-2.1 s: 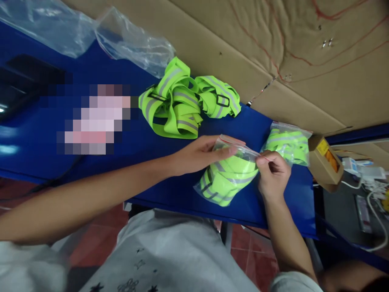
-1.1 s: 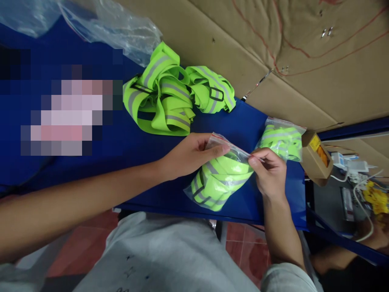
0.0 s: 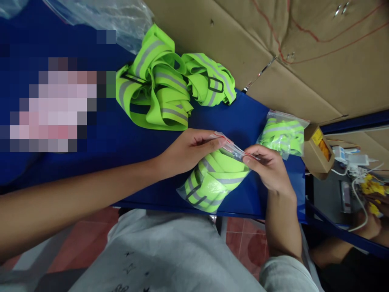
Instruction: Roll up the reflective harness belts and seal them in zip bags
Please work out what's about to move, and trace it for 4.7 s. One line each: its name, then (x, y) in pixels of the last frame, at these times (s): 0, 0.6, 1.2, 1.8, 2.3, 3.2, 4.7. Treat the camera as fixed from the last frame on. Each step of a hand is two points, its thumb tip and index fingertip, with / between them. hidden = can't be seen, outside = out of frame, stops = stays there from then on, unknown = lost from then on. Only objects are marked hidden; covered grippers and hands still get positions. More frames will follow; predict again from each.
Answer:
zip bag with green reflective harness: (215, 175) (215, 179) (212, 185) (210, 189) (214, 182) (281, 125) (281, 125)
neon green reflective harness belt: (154, 83) (154, 83) (154, 83) (154, 83) (154, 83) (161, 82) (187, 137)
left hand: (229, 141)/(234, 147) (230, 144)/(232, 149) (225, 148)/(227, 154) (225, 153)/(216, 163) (229, 148)/(222, 155) (199, 107)/(198, 65) (153, 163)/(178, 148)
right hand: (241, 159)/(242, 159) (238, 157)/(241, 160) (228, 159)/(229, 157) (225, 160)/(229, 164) (237, 149)/(237, 162) unknown

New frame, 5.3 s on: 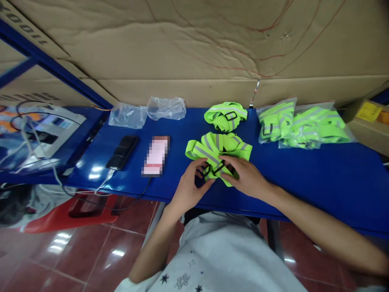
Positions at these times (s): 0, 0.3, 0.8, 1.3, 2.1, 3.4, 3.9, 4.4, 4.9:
neon green reflective harness belt: (218, 155) (220, 157) (221, 165) (219, 167) (241, 169) (246, 165) (236, 157) (238, 152) (258, 154)
left hand: (213, 179)/(208, 161) (205, 178)/(197, 166) (213, 185)/(208, 165) (194, 178)/(203, 167) (153, 155)/(159, 140) (250, 183)/(250, 165) (192, 139)/(194, 137) (249, 167)/(256, 162) (238, 155)/(235, 152)
right hand: (221, 175)/(218, 160) (234, 160)/(230, 152) (225, 182)/(217, 161) (245, 164)/(241, 153) (328, 163)/(314, 146) (288, 115)/(282, 148) (310, 127)/(305, 142) (271, 168)/(276, 160) (287, 182)/(293, 155)

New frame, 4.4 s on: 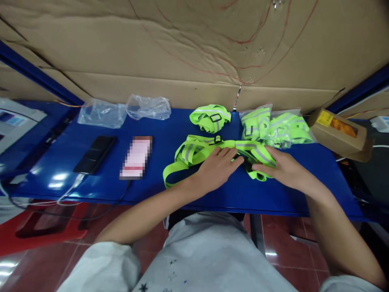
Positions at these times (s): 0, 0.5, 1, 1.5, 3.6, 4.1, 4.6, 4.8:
neon green reflective harness belt: (222, 152) (240, 153) (241, 153) (216, 130) (204, 149) (206, 156) (210, 166) (212, 164)
left hand: (232, 166)/(239, 161) (221, 153)/(218, 151) (231, 145)/(226, 138) (221, 116)/(225, 109) outside unknown
right hand: (251, 166)/(255, 158) (265, 178)/(269, 154) (249, 173)/(238, 137) (241, 101)/(240, 99) unknown

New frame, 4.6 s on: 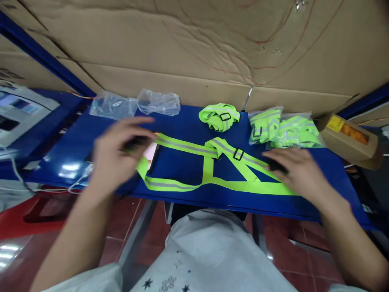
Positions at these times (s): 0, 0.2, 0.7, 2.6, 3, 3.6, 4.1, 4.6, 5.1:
neon green reflective harness belt: (218, 165) (220, 163) (229, 166) hidden (235, 169) (237, 171) (240, 169) (241, 177) (239, 175)
right hand: (280, 166)/(269, 152) (257, 169)/(250, 161) (274, 165)/(272, 166) unknown

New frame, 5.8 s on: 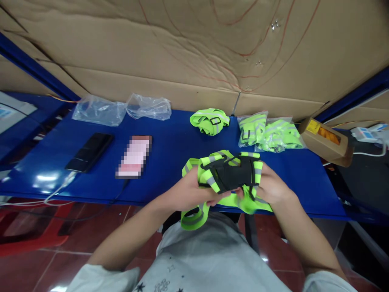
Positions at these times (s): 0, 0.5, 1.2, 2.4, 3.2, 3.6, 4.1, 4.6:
neon green reflective harness belt: (226, 178) (229, 178) (232, 160) (222, 165) (235, 173) (231, 173) (221, 170) (225, 172)
left hand: (234, 196)/(228, 191) (242, 188)/(243, 166) (242, 156)/(251, 147) (236, 163)/(238, 152) (221, 187)/(232, 158) unknown
right hand: (244, 182)/(237, 182) (234, 170)/(231, 164) (237, 138)/(230, 121) (230, 166)/(228, 129) (281, 180)/(255, 142) (254, 187)/(248, 137) (235, 177)/(232, 140) (228, 164)/(223, 151)

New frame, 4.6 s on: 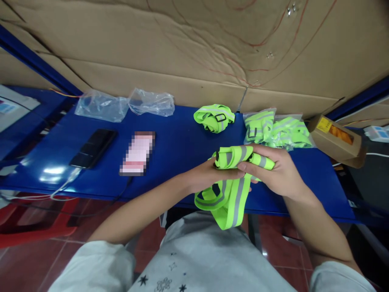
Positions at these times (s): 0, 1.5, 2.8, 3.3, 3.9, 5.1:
neon green reflective harness belt: (232, 174) (234, 145) (203, 108) (201, 132) (172, 145) (180, 150)
left hand: (249, 175)/(256, 171) (246, 160)/(256, 150) (189, 90)/(204, 85) (158, 106)/(183, 96) (150, 130)/(163, 125) (179, 141)/(180, 136)
right hand: (236, 165)/(230, 151) (252, 141)/(236, 125) (214, 160)/(219, 156) (241, 156)/(247, 149) (232, 175)/(220, 178) (218, 181)/(218, 161)

